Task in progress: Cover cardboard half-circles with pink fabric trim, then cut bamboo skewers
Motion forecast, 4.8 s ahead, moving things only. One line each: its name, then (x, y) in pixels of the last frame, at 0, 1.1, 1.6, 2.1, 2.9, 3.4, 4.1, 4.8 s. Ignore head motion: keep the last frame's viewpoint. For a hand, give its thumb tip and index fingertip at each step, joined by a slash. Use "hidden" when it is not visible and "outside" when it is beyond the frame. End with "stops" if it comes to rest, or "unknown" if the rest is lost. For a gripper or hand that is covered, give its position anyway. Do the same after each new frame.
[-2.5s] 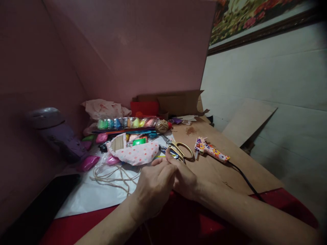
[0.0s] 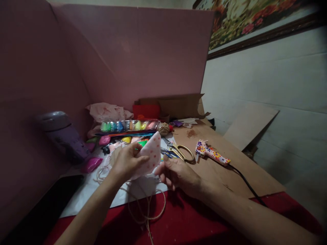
cardboard half-circle covered in pink dotted fabric: (147, 155) (163, 145) (162, 145) (163, 152) (166, 149) (161, 153) (164, 149) (174, 142)
left hand: (148, 156)/(145, 152) (135, 140)/(136, 154) (158, 151)/(153, 161) (159, 153)/(159, 161) (153, 153)/(156, 151) (154, 153)/(155, 157) (153, 149)/(149, 155) (155, 151)/(152, 157)
right hand: (164, 155)/(157, 173) (169, 151)/(168, 150) (170, 149)/(168, 148) (165, 155)/(163, 152) (168, 152)/(164, 147) (162, 159)/(159, 155) (169, 150)/(165, 143) (177, 145)/(174, 138)

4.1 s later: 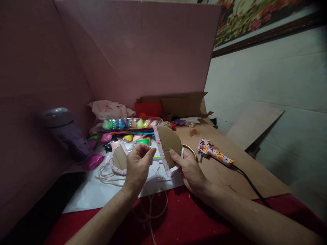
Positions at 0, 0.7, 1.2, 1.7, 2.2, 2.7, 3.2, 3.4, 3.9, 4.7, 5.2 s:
cardboard half-circle covered in pink dotted fabric: (168, 147) (177, 140) (168, 147) (163, 152) (165, 150) (159, 159) (157, 159) (156, 157) (156, 155) (165, 153) (163, 157)
left hand: (155, 147)/(151, 153) (158, 149)/(154, 155) (158, 146)/(160, 149) (163, 150)/(157, 158) (147, 142)/(144, 145) (160, 152)/(162, 149) (160, 154)/(163, 146) (159, 151)/(163, 144) (158, 151)/(160, 142) (161, 150)/(164, 150) (165, 154)/(164, 155)
right hand: (172, 149)/(167, 141) (180, 144)/(177, 136) (172, 150)/(167, 145) (165, 158)/(159, 158) (168, 152)/(164, 153) (165, 157)/(162, 162) (170, 151)/(172, 156) (171, 150)/(172, 156) (178, 146)/(174, 154) (176, 146)/(178, 151) (173, 150)/(175, 154)

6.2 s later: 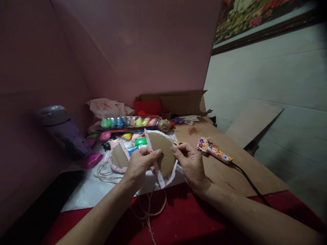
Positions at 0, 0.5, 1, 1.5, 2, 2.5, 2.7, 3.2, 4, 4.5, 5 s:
cardboard half-circle covered in pink dotted fabric: (162, 155) (165, 149) (155, 151) (149, 149) (146, 145) (152, 146) (152, 150) (157, 144) (157, 154) (162, 159) (161, 161)
left hand: (163, 151)/(160, 156) (151, 142)/(151, 150) (159, 146)/(161, 145) (152, 141)/(152, 142) (144, 137)/(144, 135) (152, 142)/(155, 140) (147, 142)/(147, 132) (141, 146)/(142, 132) (159, 154)/(161, 149) (165, 157)/(167, 153) (154, 151)/(166, 147)
right hand: (172, 148)/(173, 151) (176, 142)/(177, 146) (173, 146)/(170, 146) (174, 144)/(165, 145) (170, 145)/(169, 157) (158, 159)/(159, 159) (158, 162)/(159, 161) (171, 147)/(170, 146) (175, 150)/(171, 141) (168, 153)/(165, 152) (169, 161)/(161, 156)

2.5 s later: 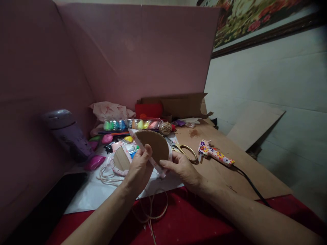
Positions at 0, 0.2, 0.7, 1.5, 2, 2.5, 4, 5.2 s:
cardboard half-circle covered in pink dotted fabric: (153, 149) (154, 153) (158, 147) (159, 157) (164, 161) (163, 164) (159, 163) (158, 162)
floral-patterned hot glue gun: (214, 152) (214, 152) (214, 152) (214, 152) (214, 152) (214, 152) (214, 152) (225, 138)
left hand: (153, 144)/(156, 143) (149, 145)/(148, 135) (143, 148)/(144, 135) (161, 157)/(163, 151) (167, 159)/(168, 155) (156, 153)/(168, 149) (164, 155)/(167, 148) (164, 155)/(161, 141)
right hand: (160, 161)/(160, 161) (160, 165)/(160, 164) (173, 149)/(172, 149) (176, 153)/(172, 143) (170, 156)/(167, 155) (170, 164)/(163, 158) (176, 146)/(174, 148) (217, 148)/(216, 149)

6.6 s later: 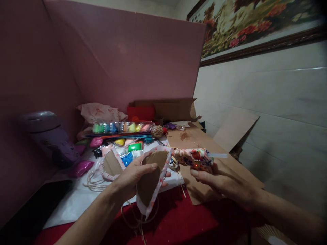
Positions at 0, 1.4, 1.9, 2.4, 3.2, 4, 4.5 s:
cardboard half-circle covered in pink dotted fabric: (152, 178) (151, 180) (151, 181) (150, 182) (150, 184) stops
floral-patterned hot glue gun: (196, 159) (192, 158) (189, 159) (187, 160) (182, 162) (177, 165) (186, 157)
left hand: (159, 166)/(159, 150) (160, 167)/(162, 154) (161, 168)/(163, 154) (160, 169)/(163, 154) (162, 173)/(167, 159) (163, 174)/(169, 158) (162, 175)/(167, 161)
right hand: (192, 172)/(192, 181) (191, 172)/(189, 178) (194, 180)/(185, 177) (192, 179)/(183, 182) (188, 179)/(182, 189) (178, 181)/(181, 192) (180, 173)/(175, 177)

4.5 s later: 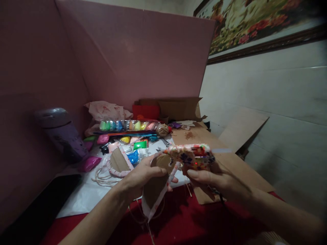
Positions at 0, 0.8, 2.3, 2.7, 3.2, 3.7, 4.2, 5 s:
cardboard half-circle covered in pink dotted fabric: (157, 183) (155, 176) (156, 173) stops
floral-patterned hot glue gun: (196, 155) hidden (210, 151) stops
left hand: (169, 173)/(174, 159) (164, 167)/(166, 153) (160, 161)/(163, 152) (161, 162)/(162, 153) (163, 162)/(165, 153) (164, 163)/(166, 151) (165, 163)/(165, 150) (163, 161)/(164, 149)

